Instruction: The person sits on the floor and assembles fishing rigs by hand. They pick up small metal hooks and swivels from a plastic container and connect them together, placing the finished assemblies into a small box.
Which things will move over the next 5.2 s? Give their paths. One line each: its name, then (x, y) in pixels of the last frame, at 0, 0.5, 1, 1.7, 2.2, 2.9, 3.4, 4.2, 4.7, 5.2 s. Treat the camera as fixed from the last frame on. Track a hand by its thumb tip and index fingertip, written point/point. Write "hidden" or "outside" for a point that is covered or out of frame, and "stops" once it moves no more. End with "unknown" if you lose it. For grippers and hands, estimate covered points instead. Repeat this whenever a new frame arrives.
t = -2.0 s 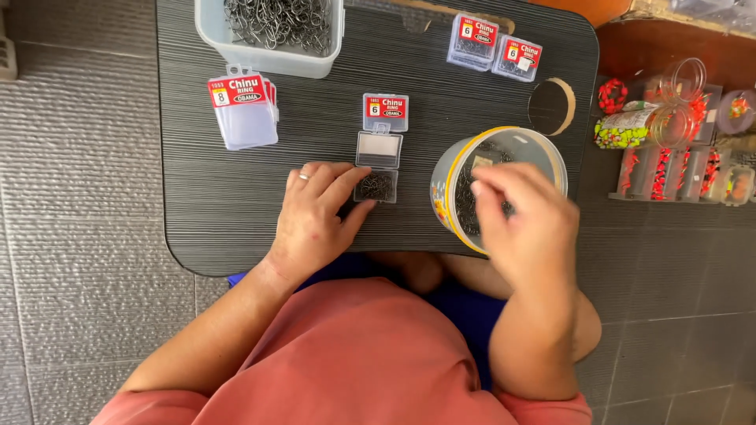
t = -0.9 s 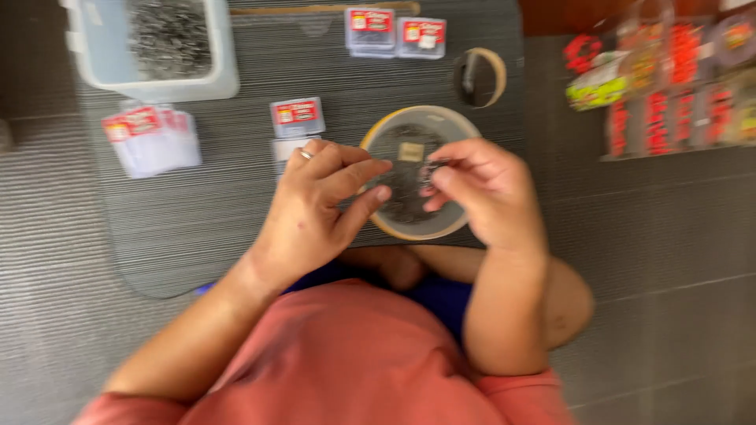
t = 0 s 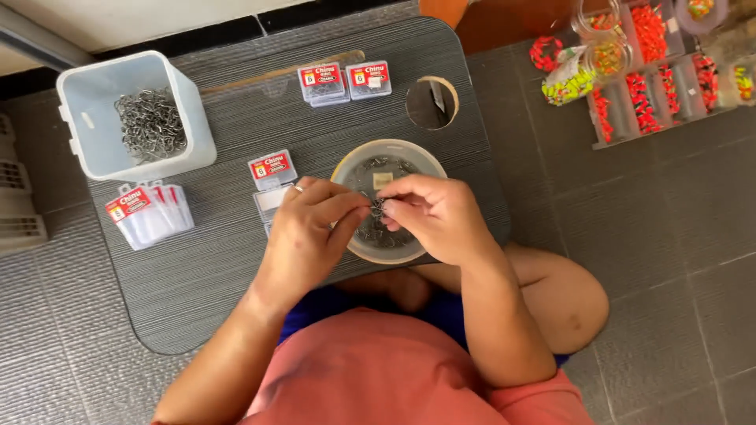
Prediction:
left hand: (364, 209)/(368, 206) (362, 216)/(365, 216) (276, 234)/(272, 236) (369, 207)/(364, 202) (362, 202)/(360, 203) (370, 205)/(371, 211) (380, 209)/(374, 212) (276, 223)/(273, 224) (300, 226)/(295, 226) (367, 203)/(368, 205)

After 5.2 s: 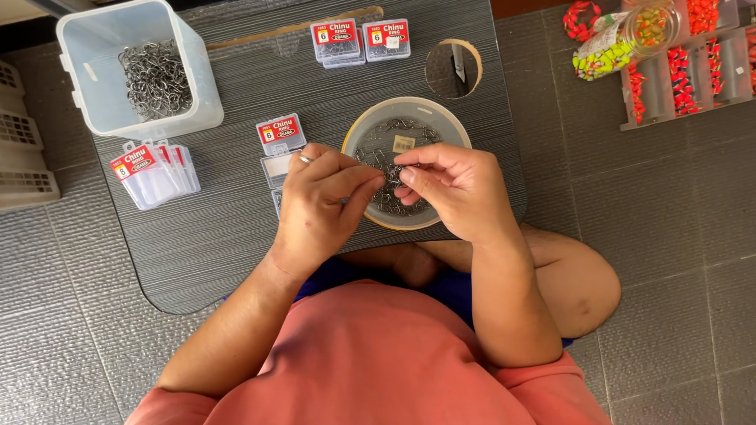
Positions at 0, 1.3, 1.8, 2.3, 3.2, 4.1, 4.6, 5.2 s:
bunch of small metal fishing hooks: (395, 174) (399, 175) (401, 173) (405, 165) stops
left hand: (380, 175)/(380, 177) (390, 183)/(386, 188) (380, 175)/(378, 192) (399, 175)/(396, 177) (284, 188)/(284, 190) (378, 167)/(380, 171) (370, 165)/(370, 170) (361, 166)/(367, 176)
right hand: (406, 175)/(400, 162) (411, 176)/(406, 161) (411, 177)/(410, 163) (411, 171)/(412, 155) (416, 171)/(418, 154) (410, 174)/(412, 158) (413, 170)/(415, 156) (401, 165)/(395, 152)

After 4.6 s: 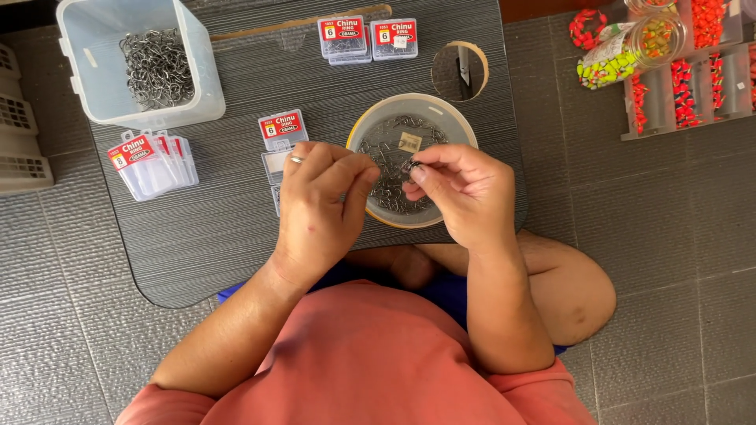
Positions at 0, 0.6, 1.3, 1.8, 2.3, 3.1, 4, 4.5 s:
bunch of small metal fishing hooks: (411, 168) (409, 168) (407, 167) (399, 169) (395, 182) (406, 174) (285, 201) (240, 211)
left hand: (374, 165)/(374, 170) (365, 166)/(371, 176) (383, 157)/(386, 165) (282, 197)/(280, 202) (393, 190)/(390, 181) (396, 173)/(399, 180) (266, 201)/(273, 210) (216, 212)/(234, 227)
right hand: (416, 172)/(419, 157) (405, 166)/(399, 153) (418, 164)/(411, 157) (411, 166)/(410, 153) (409, 179)/(408, 164) (407, 185)/(410, 176) (300, 203)/(291, 206) (259, 216)/(258, 210)

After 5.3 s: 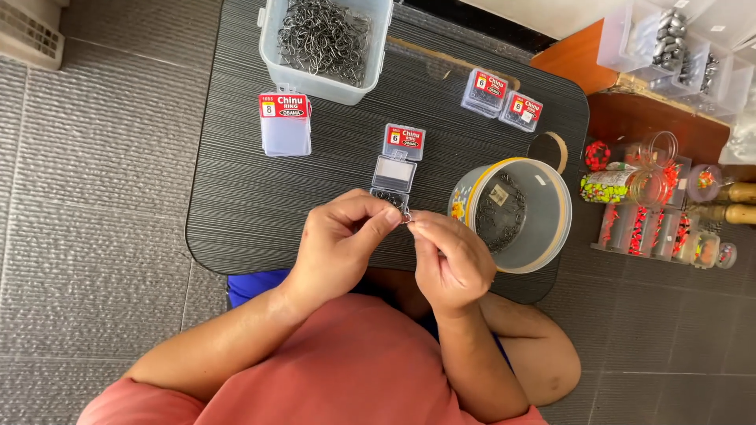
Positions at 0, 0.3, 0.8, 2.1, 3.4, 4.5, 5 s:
bunch of small metal fishing hooks: (406, 217) (403, 235) (388, 258) (375, 257) (371, 245) (377, 249) (376, 249)
left hand: (395, 210)/(399, 221) (400, 231)/(402, 247) (385, 252)/(381, 267) (375, 250)/(379, 268) (367, 237)/(369, 250) (375, 243)/(375, 249) (376, 239)/(371, 245)
right hand: (417, 220)/(413, 221) (415, 241)/(417, 252) (399, 259)/(400, 275) (366, 261)/(366, 270) (393, 216)/(383, 217) (383, 240)/(379, 242) (398, 230)/(389, 236)

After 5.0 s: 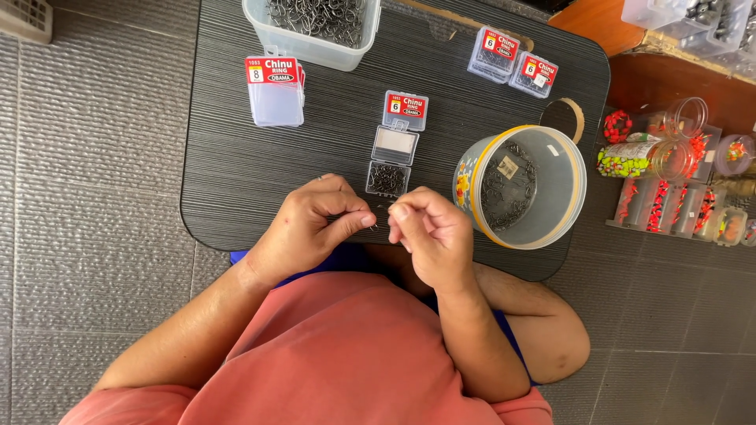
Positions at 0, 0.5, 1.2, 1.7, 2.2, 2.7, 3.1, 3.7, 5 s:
bunch of small metal fishing hooks: hidden hidden hidden hidden hidden (552, 197) (530, 203) (535, 205) (523, 198)
left hand: (373, 215)/(370, 221) (368, 208)/(365, 216) (349, 192)/(360, 208) (373, 209)/(378, 219) (436, 223)/(434, 226) (507, 221)/(497, 218) (544, 212)/(550, 202) (552, 214)/(554, 212) (453, 195)/(451, 192)
right hand: (398, 205)/(388, 212) (403, 193)/(399, 190) (412, 188)/(405, 184) (498, 190)/(503, 157) (512, 185)/(509, 178) (568, 197)/(563, 186) (551, 200)/(545, 187) (546, 203)/(544, 192) (535, 201)/(532, 187)

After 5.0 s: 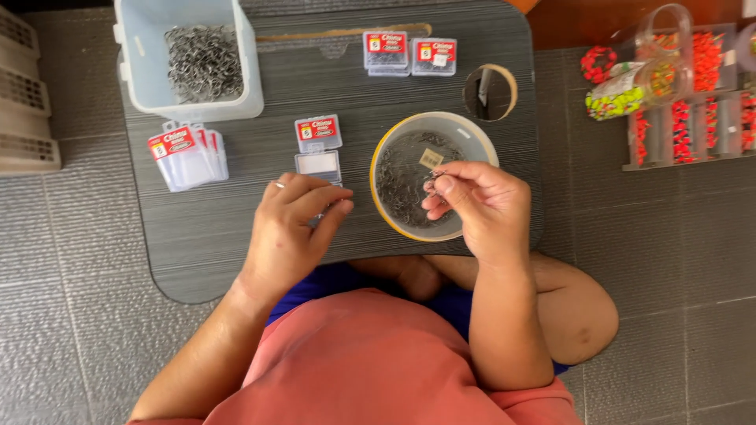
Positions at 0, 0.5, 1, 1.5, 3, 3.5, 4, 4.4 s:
bunch of small metal fishing hooks: (432, 181) (434, 178) (438, 181) (435, 183) (430, 194) (439, 190) (421, 197) (413, 200)
left hand: (353, 199)/(349, 197) (426, 180)/(424, 182) (408, 173)/(410, 175) (305, 196)/(306, 197) (400, 167)/(403, 170) (324, 179)/(323, 181) (361, 202)/(359, 194) (409, 196)/(406, 196)
right hand: (443, 181)/(440, 168) (443, 179)/(439, 167) (450, 176)/(447, 169) (447, 177)/(443, 169) (442, 189)/(436, 189) (449, 184)/(446, 176) (429, 193)/(426, 185) (423, 201)/(418, 191)

